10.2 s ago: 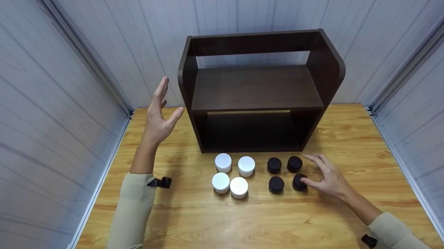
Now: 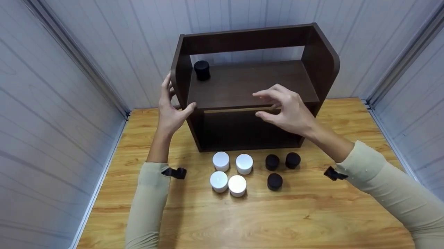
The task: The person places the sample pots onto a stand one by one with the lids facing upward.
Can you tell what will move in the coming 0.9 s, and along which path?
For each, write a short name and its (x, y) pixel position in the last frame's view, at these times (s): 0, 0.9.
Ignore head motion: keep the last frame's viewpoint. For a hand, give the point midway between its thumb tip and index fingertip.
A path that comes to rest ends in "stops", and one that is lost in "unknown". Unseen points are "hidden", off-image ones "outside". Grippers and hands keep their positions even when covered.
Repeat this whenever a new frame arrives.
right hand: (253, 104) (272, 142)

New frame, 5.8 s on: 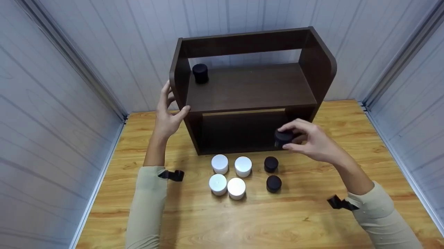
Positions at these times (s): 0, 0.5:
black sample pot: (283, 138) (272, 127)
right hand: (279, 139) (267, 126)

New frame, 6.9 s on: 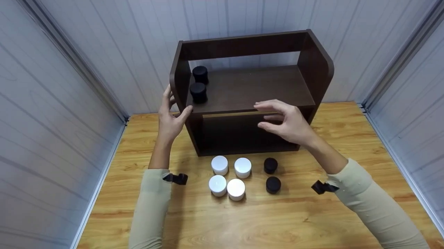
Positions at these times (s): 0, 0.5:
right hand: (254, 115) (264, 135)

